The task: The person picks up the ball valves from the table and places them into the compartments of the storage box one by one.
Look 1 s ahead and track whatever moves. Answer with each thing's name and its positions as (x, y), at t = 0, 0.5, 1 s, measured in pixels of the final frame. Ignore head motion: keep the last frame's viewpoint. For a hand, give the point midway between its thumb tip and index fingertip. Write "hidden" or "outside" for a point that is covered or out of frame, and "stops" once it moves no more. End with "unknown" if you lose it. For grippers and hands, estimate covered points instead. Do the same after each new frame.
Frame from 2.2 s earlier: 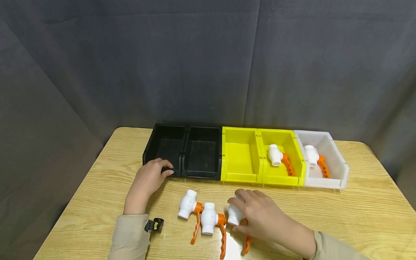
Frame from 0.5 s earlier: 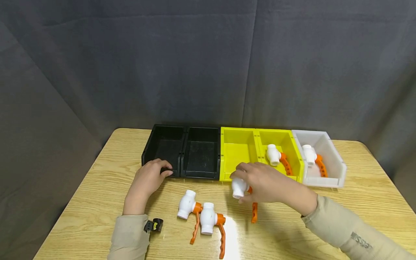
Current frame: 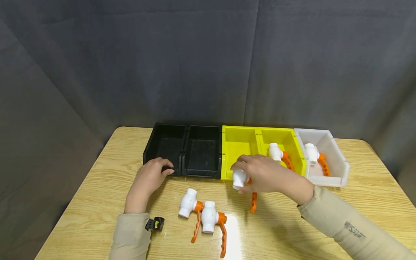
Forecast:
white ball valve with orange handle: (240, 180) (240, 169) (243, 158)
right hand: (236, 178) (235, 168) (238, 159)

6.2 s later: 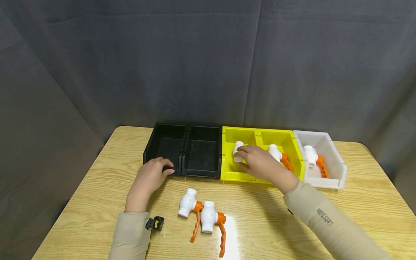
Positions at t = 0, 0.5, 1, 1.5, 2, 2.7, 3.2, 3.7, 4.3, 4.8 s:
right hand: (236, 160) (242, 167) (254, 172) (269, 173) (289, 171) (305, 168) (311, 169) (308, 174) (306, 178) (306, 178)

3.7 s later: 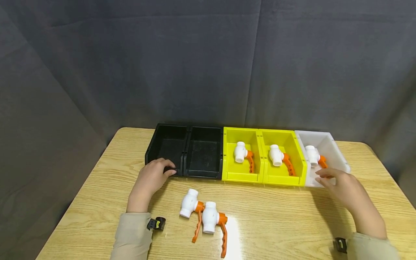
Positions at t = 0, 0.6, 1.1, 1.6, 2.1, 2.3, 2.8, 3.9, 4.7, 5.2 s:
left hand: (178, 167) (178, 167) (178, 163) (176, 154) (176, 154) (178, 156) (189, 169) (217, 200) (224, 217) (224, 221)

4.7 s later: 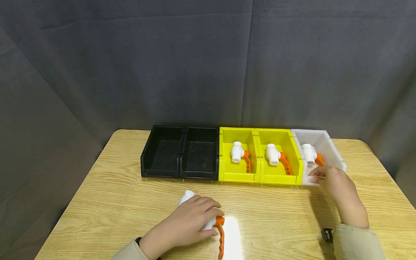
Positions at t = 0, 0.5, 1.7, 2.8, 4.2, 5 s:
white ball valve with orange handle: (208, 220) (208, 220) (210, 220) (210, 214) (198, 195) (195, 179)
left hand: (221, 218) (221, 222) (221, 221) (219, 214) (209, 195) (205, 180)

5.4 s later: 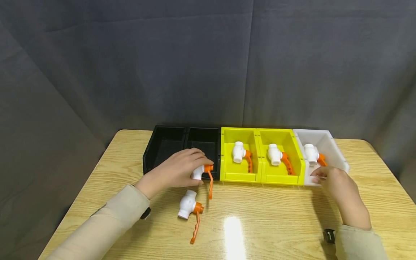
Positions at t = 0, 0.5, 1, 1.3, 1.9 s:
white ball valve with orange handle: (199, 169) (199, 160) (197, 152) (196, 147) (199, 145)
left hand: (208, 172) (207, 163) (206, 154) (204, 149) (207, 148)

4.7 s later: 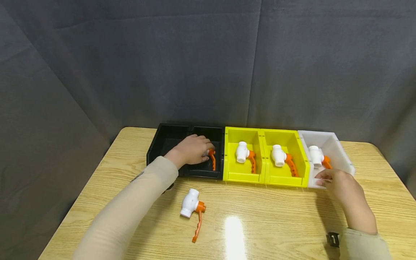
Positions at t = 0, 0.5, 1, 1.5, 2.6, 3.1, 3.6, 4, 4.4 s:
left hand: (212, 153) (205, 150) (204, 156) (206, 168) (206, 196) (204, 207) (201, 208) stops

